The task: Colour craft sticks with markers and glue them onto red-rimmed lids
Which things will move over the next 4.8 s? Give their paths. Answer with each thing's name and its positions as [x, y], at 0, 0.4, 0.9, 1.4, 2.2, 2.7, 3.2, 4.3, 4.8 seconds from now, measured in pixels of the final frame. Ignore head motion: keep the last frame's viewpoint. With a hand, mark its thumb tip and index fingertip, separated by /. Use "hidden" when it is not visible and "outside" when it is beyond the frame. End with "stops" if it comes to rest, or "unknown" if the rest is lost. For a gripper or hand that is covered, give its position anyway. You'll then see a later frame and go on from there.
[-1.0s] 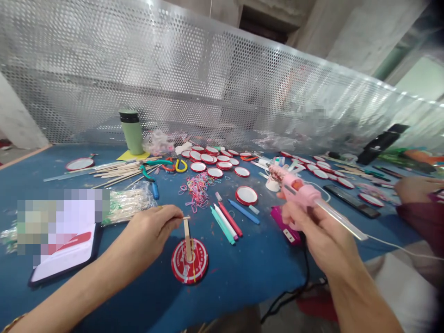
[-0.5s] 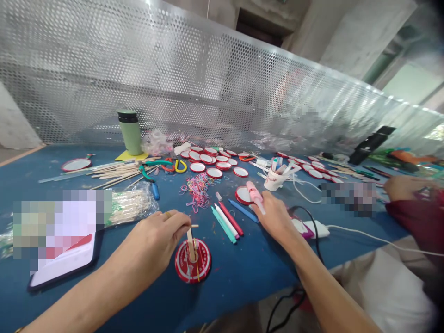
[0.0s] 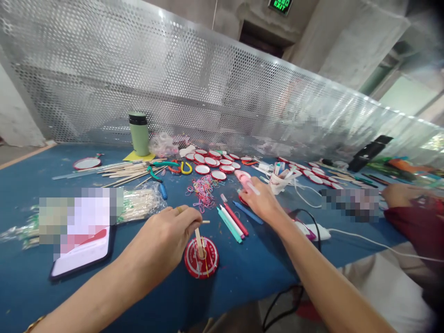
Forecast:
pink hot glue gun: [246, 181] [256, 197] [244, 209] [242, 200] [234, 209] [230, 213] stops
short thin wooden stick: [205, 222] [206, 225] [202, 221] [191, 220] [187, 209] [190, 216] stops
left hand: [195, 221]/[201, 225] [195, 223]/[202, 228] [193, 219]/[199, 225] [181, 221]/[188, 227] [177, 210]/[181, 217] [183, 215]/[184, 223] stops
right hand: [242, 192]/[244, 187] [253, 206]/[257, 203] [244, 215]/[244, 211] [229, 209]/[218, 194] unknown

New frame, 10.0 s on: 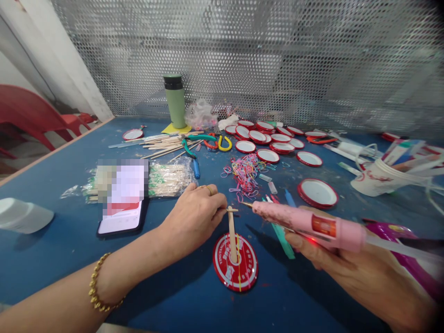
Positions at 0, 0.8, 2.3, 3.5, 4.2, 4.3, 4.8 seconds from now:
pink hot glue gun: [323, 228] [320, 227] [327, 217] [337, 224] stops
left hand: [225, 208]/[223, 213] [224, 208]/[221, 213] [205, 198]/[221, 200] [231, 221]/[233, 208] [230, 222]/[233, 209] [230, 222]/[233, 209] [219, 204]/[228, 204]
right hand: [284, 242]/[267, 208] [283, 240]/[264, 206] [343, 229]/[342, 229] [236, 211]/[234, 215] [236, 211]/[234, 216] [236, 211]/[235, 216] [244, 207]/[238, 212]

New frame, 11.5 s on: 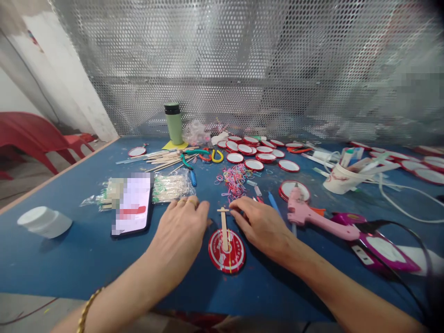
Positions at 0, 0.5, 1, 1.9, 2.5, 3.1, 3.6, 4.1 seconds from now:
red-rimmed lid with craft stick handle: [227, 251] [227, 251] [227, 251] [224, 247] [266, 219] [257, 229] [241, 226] [240, 225]
short thin wooden stick: [223, 210] [224, 209] [224, 209] [218, 210] [243, 182] hidden hidden [241, 190]
left hand: [206, 218]/[208, 209] [216, 208]/[218, 207] [217, 208]/[218, 207] [209, 204]/[215, 190] [230, 210]/[231, 202] [265, 263]/[250, 206] [233, 237]/[237, 203] [222, 218]/[222, 235]
right hand: [234, 211]/[230, 210] [233, 212]/[229, 212] [233, 212]/[230, 214] [219, 255]/[223, 233] [301, 207]/[257, 198] [289, 241]/[247, 207] [256, 215]/[239, 216] [254, 215]/[234, 211]

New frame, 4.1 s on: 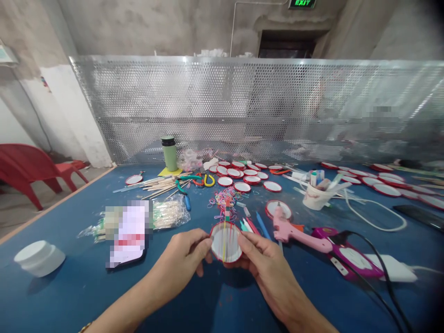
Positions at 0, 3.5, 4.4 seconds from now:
red-rimmed lid with craft stick handle: [226, 242] [120, 180] [120, 180]
red-rimmed lid with white inside: [226, 182] [228, 180] [239, 225]
left hand: [213, 238]/[214, 255] [230, 188]/[228, 184] [226, 220]/[225, 221]
right hand: [238, 233]/[223, 231] [225, 293]/[225, 315] [235, 217]/[235, 224]

